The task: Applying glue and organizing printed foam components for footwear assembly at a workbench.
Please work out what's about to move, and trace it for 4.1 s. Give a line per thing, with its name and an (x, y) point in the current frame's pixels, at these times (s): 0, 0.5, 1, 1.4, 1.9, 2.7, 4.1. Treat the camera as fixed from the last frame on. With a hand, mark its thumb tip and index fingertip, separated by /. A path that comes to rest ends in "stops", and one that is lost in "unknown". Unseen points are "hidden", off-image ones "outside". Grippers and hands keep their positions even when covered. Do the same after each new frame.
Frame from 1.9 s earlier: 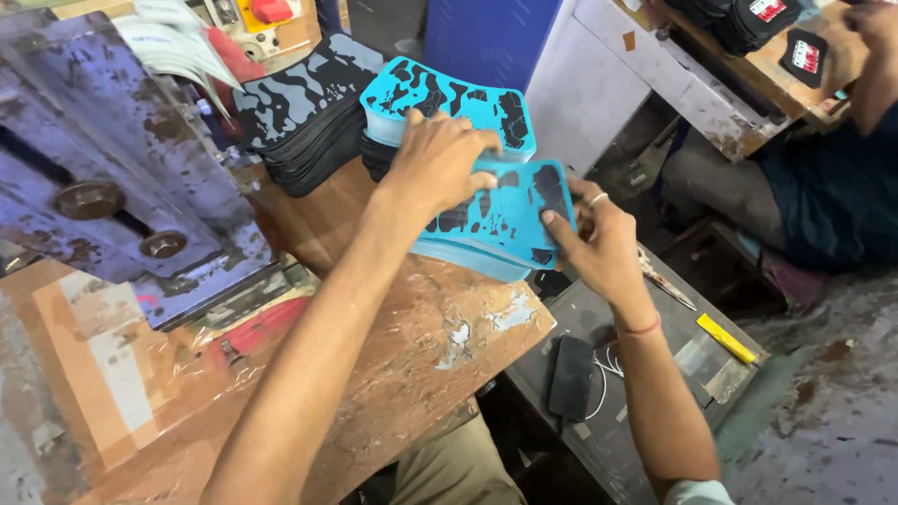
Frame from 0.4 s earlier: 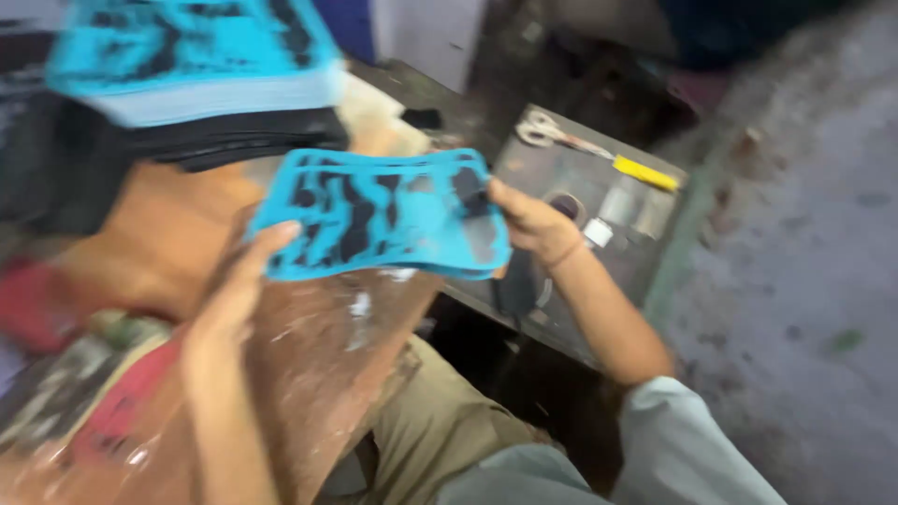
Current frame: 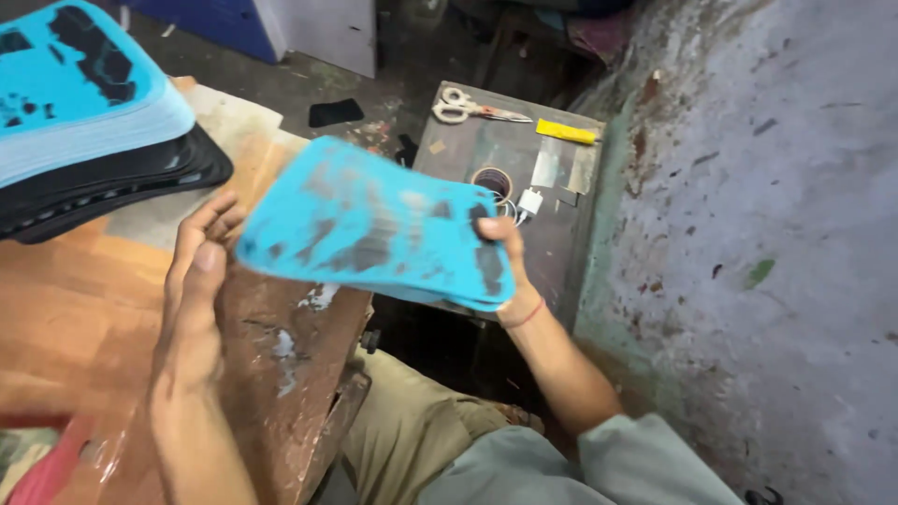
stack of turquoise printed foam pieces: (376, 227) (625, 155) (592, 181) (578, 195) stops
stack of turquoise printed foam pieces: (70, 84) (70, 84) (70, 84) (70, 84) (39, 106) (38, 102) (504, 243)
left hand: (225, 247)/(238, 205) (293, 434)/(265, 379) (307, 435)/(293, 406) (340, 406)/(307, 378) (321, 406)/(292, 379) (323, 402)/(296, 375) (343, 412)/(314, 389)
right hand: (485, 221)/(437, 202) (665, 199)/(650, 171) (607, 219)/(603, 223) (463, 151)/(469, 116) (119, 63)/(175, 86) (117, 51)/(151, 76) (546, 246)/(545, 250)

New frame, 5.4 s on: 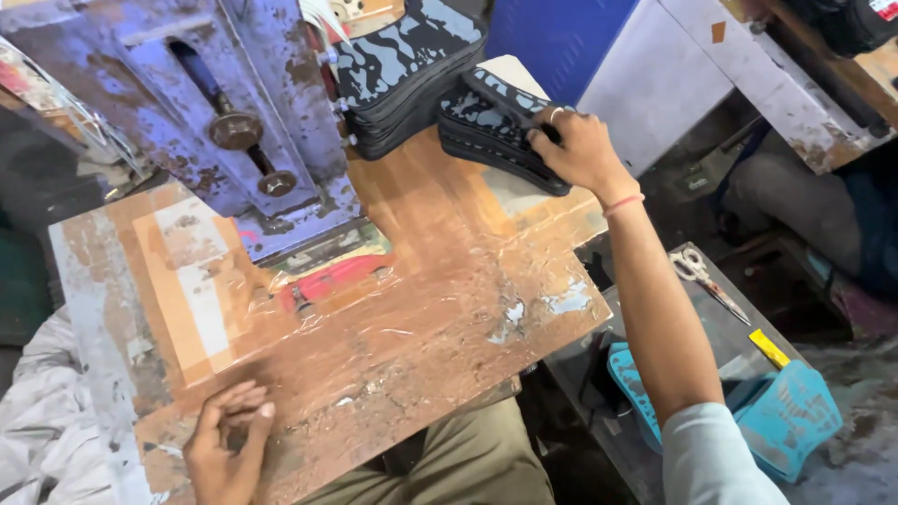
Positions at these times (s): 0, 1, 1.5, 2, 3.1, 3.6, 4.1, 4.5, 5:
stack of black-grey camouflage foam pieces: (502, 119) (509, 123) (512, 126) (422, 358) (394, 385) (389, 379) (386, 387) (393, 400) (390, 427)
black foam piece with white marking: hidden (501, 126) (502, 136) (407, 377) (388, 437) (382, 427) (382, 437) (383, 447) hidden
left hand: (270, 410)/(253, 389) (266, 398)/(247, 385) (367, 387)/(352, 352) (386, 371)/(389, 345) (322, 401)/(356, 361) (306, 409)/(334, 367) (301, 416)/(333, 371) (309, 417)/(345, 374) (315, 416)/(347, 376)
right hand: (531, 138)/(534, 126) (520, 139)/(553, 91) (526, 139)/(556, 119) (462, 413)/(489, 372) (443, 357)/(431, 353) (465, 325)/(454, 312) (449, 354)/(439, 332) (447, 391)/(433, 372) (431, 416)/(423, 403)

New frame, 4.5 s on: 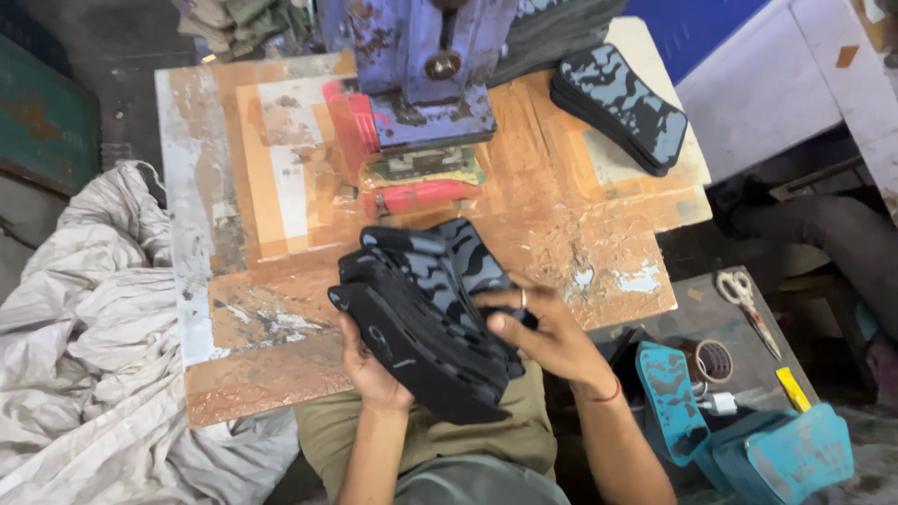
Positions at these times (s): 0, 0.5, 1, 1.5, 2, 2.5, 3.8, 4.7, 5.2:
stack of black-grey camouflage foam pieces: (428, 323) (415, 348) (393, 351) (394, 337) (395, 345) (375, 370) (421, 327) (348, 283) (380, 300)
black foam piece with white marking: (410, 362) hidden hidden hidden hidden hidden (405, 345) (347, 295) (387, 321)
black-grey camouflage foam piece: hidden hidden hidden hidden hidden hidden (434, 267) (538, 289) (538, 289)
left hand: (341, 317)/(383, 287) (344, 319)/(382, 291) (342, 324)/(365, 293) (334, 313)/(368, 290) (343, 317)/(368, 295) (326, 318)/(362, 291) (340, 298)/(388, 268) (293, 289)/(313, 260) (342, 344)/(298, 293)
right hand: (489, 326)/(478, 306) (460, 347)/(454, 333) (448, 331)/(446, 311) (453, 319)/(452, 322) (456, 312)/(455, 299) (427, 392)/(425, 315) (467, 308)/(456, 286) (405, 328)/(421, 258) (438, 308)/(453, 241)

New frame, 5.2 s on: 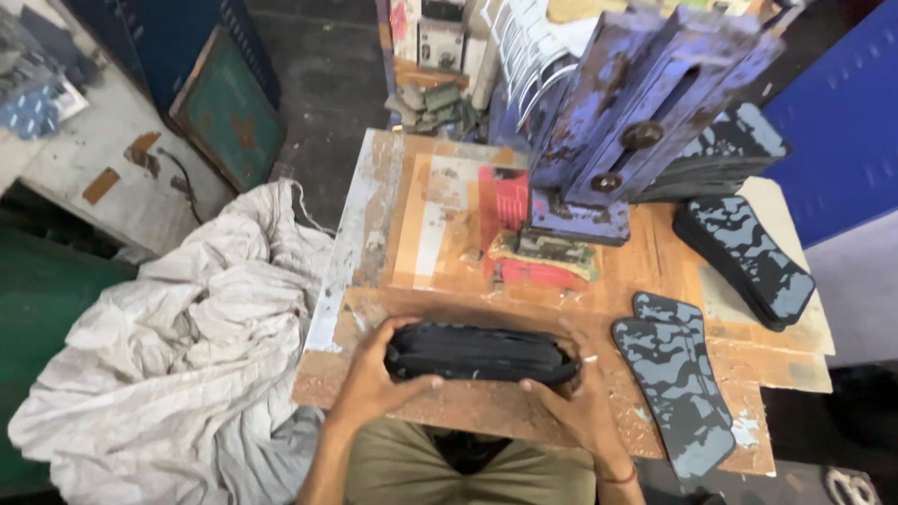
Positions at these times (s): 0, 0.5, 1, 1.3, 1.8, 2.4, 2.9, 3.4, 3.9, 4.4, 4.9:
stack of black-grey camouflage foam pieces: (480, 353) (503, 350) (503, 358) (507, 358) (503, 350) (498, 355) (498, 353) (494, 357) (500, 363) (496, 375) (491, 372)
black foam piece with white marking: (480, 375) hidden hidden hidden hidden hidden hidden (495, 373) (505, 385) (497, 376) (605, 352)
left hand: (438, 380)/(416, 322) (486, 389)/(451, 318) (482, 386)/(450, 323) (483, 385)/(453, 333) (479, 374)/(446, 333) (477, 375)/(445, 339) (476, 372)/(443, 336) (473, 373)/(440, 337) (475, 375)/(443, 339) (459, 348)/(436, 311) (458, 358)/(440, 320)
right hand: (526, 381)/(559, 324) (534, 386)/(563, 332) (543, 381)/(562, 339) (547, 379)/(565, 337) (550, 372)/(566, 336) (543, 374)/(558, 338) (545, 372)/(558, 336) (543, 377)/(557, 339) (556, 377)/(568, 340) (556, 367)/(563, 337) (685, 376)/(695, 361)

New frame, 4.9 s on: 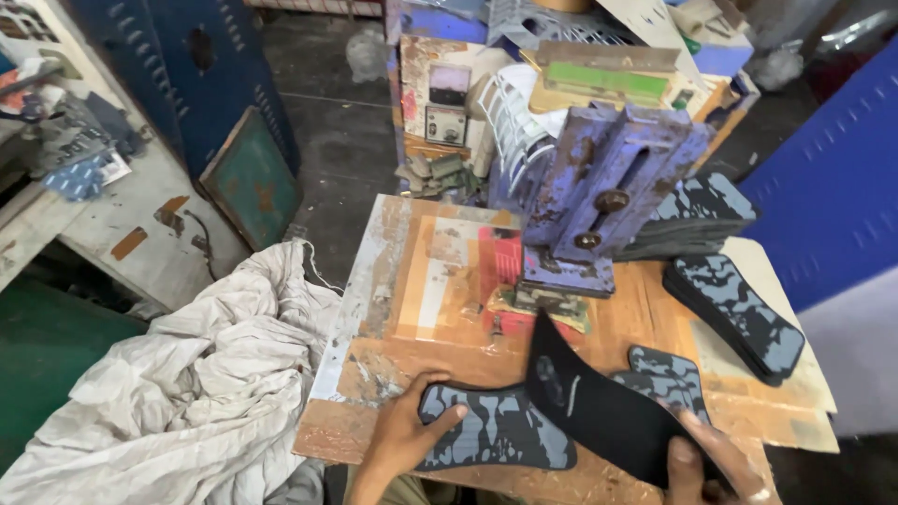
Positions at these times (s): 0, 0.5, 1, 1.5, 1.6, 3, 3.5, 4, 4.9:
stack of black-grey camouflage foam pieces: (494, 428) (397, 374) (406, 254) stops
black foam piece with white marking: (603, 410) (578, 432) (557, 439) (562, 438) (575, 449) (776, 284) (615, 55) hidden hidden
black-grey camouflage foam piece: (652, 390) (652, 390) (652, 390) (652, 390) (652, 390) (652, 390) (652, 390) (674, 437) (627, 419)
left hand: (462, 411)/(446, 374) (374, 364)/(364, 330) (379, 248)/(364, 235) (541, 318)/(497, 212) (616, 349)/(614, 230) (452, 399)/(442, 366) (454, 405)/(449, 377) (449, 405)/(445, 381) (449, 406)/(445, 384)
right hand: (682, 436)/(690, 421) (632, 439)/(640, 423) (602, 447)/(621, 441) (606, 441)/(627, 426) (605, 442)/(628, 424) (849, 346)/(855, 334) (728, 72)/(727, 70) (659, 422)/(705, 375) (625, 473)/(615, 446)

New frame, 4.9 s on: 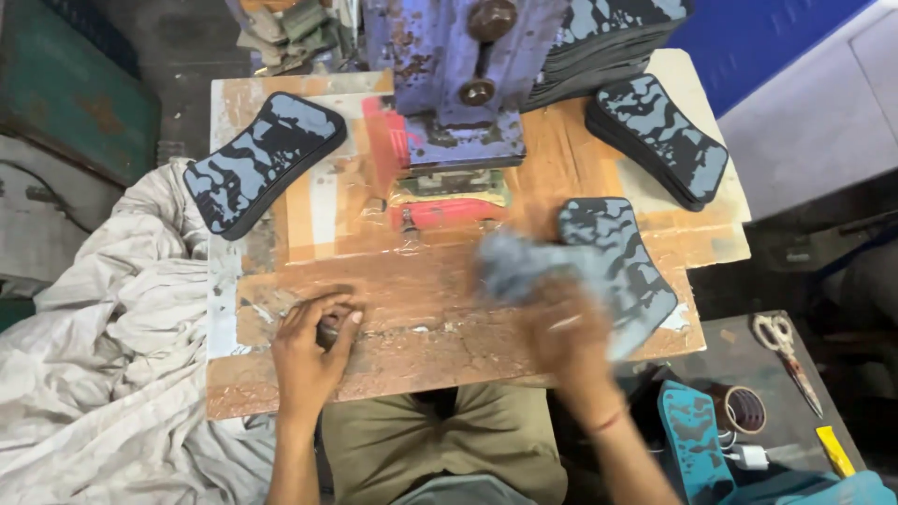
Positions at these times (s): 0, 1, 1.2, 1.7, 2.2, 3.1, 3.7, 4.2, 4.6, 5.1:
black-grey camouflage foam piece: (540, 274) (453, 196) (457, 193) (457, 193) (457, 193) (460, 183) (307, 302) (329, 309) (327, 306) (221, 152)
black-grey camouflage foam piece: (615, 274) (615, 274) (615, 274) (615, 274) (615, 244) (485, 284) (473, 244) (452, 200) stops
black-grey camouflage foam piece: (645, 274) (645, 274) (645, 274) (645, 274) (645, 274) (645, 274) (645, 274) (645, 274) (645, 274) (588, 265)
left hand: (356, 316)/(344, 296) (364, 231)/(373, 196) (360, 278)/(354, 246) (358, 319)/(347, 292) (353, 315)/(342, 293) (391, 207)/(372, 178) (260, 339)/(257, 312) (288, 324)/(289, 324) (288, 323)/(286, 322) (196, 189)/(193, 174)
right hand: (548, 323)/(536, 299) (403, 274)/(409, 219) (430, 338)/(433, 281) (458, 356)/(460, 326) (585, 278)/(589, 265) (467, 313)/(477, 300) (427, 337)/(431, 269) (400, 274)/(408, 219) (448, 350)/(448, 301) (556, 272)/(576, 244)

